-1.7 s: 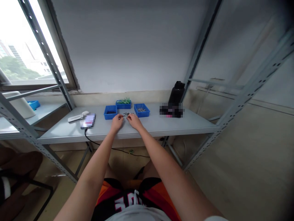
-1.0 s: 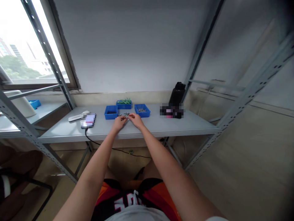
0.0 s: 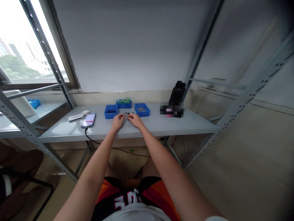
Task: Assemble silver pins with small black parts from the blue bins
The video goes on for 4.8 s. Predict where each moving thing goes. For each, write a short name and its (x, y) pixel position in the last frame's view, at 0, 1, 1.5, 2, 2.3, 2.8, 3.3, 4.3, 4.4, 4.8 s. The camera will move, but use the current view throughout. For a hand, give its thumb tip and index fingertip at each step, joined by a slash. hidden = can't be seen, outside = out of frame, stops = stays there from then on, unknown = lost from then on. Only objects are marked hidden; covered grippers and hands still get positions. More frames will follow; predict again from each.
right hand: (127, 118)/(126, 118) (131, 116)/(129, 115) (131, 116)/(129, 115) (130, 117)/(128, 117) (130, 118)/(128, 117) (159, 114)/(159, 111) (167, 115)/(175, 111) (130, 118)/(128, 116) (129, 118)/(128, 117) (128, 118)/(127, 118)

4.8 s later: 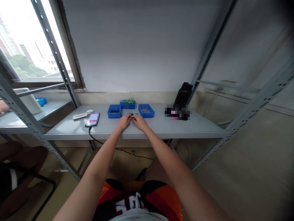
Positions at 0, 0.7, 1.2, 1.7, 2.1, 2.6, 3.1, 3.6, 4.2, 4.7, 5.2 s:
right hand: (132, 119)/(131, 119) (161, 116)/(163, 114) (165, 115)/(168, 112) (139, 118)/(138, 115) (133, 119)/(131, 117) (132, 122)/(132, 124) (132, 118)/(131, 118) (133, 119)/(132, 121) (178, 120)/(186, 119) (178, 120)/(185, 120) (178, 120)/(183, 120)

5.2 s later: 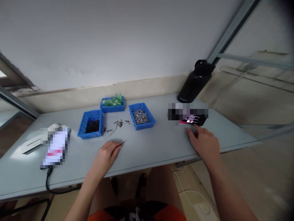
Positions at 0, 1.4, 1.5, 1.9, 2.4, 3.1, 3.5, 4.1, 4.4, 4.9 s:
small black screw: (123, 143) (119, 141) (116, 136) hidden hidden hidden hidden hidden hidden hidden
left hand: (120, 147)/(122, 146) (116, 143)/(118, 143) (114, 139)/(116, 138) (91, 123)/(93, 122) (105, 115)/(108, 112) (117, 125)/(119, 124) (112, 119)/(114, 118) (112, 120)/(112, 118) (115, 122)/(114, 120) (118, 122)/(117, 120)
right hand: (188, 130)/(193, 126) (124, 144)/(119, 137) (119, 139)/(115, 136) (112, 129)/(108, 125) (113, 135)/(114, 136) (119, 120)/(114, 119) (119, 117)/(117, 117) (117, 121)/(115, 121) (117, 121)/(115, 120) (119, 119)/(117, 120)

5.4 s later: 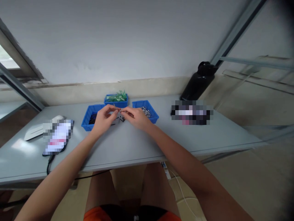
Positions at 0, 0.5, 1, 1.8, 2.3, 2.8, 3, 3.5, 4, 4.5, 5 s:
right hand: (121, 113)/(120, 115) (123, 110)/(120, 110) (122, 115)/(121, 118) (123, 112)/(121, 112) (126, 108)/(124, 110) (125, 110)/(123, 112) (122, 115)/(120, 117) (126, 108)/(123, 109) (125, 107)/(123, 108) (123, 115)/(120, 117) (126, 108)/(124, 107)

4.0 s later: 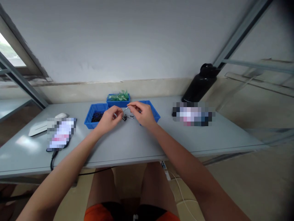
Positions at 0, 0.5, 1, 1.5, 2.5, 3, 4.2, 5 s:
left hand: (122, 113)/(122, 114) (119, 109)/(119, 109) (119, 109)/(119, 110) (119, 109)/(120, 110) (122, 120)/(125, 120) (124, 112)/(124, 111) (123, 112)/(123, 112) (123, 111)/(124, 109)
right hand: (128, 106)/(125, 107) (125, 114)/(123, 115) (128, 106)/(126, 106) (133, 105)/(127, 109) (131, 108)/(130, 109) (126, 115)/(125, 114) (127, 112)/(126, 112) (127, 111)/(128, 112)

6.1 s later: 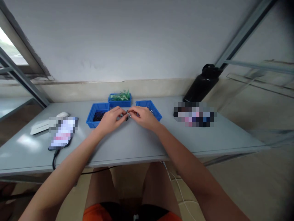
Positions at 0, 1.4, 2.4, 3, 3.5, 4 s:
left hand: (127, 116)/(126, 117) (126, 117)/(127, 117) (127, 114)/(128, 112) (126, 115)/(127, 115) (125, 112)/(126, 111) (125, 112)/(126, 111)

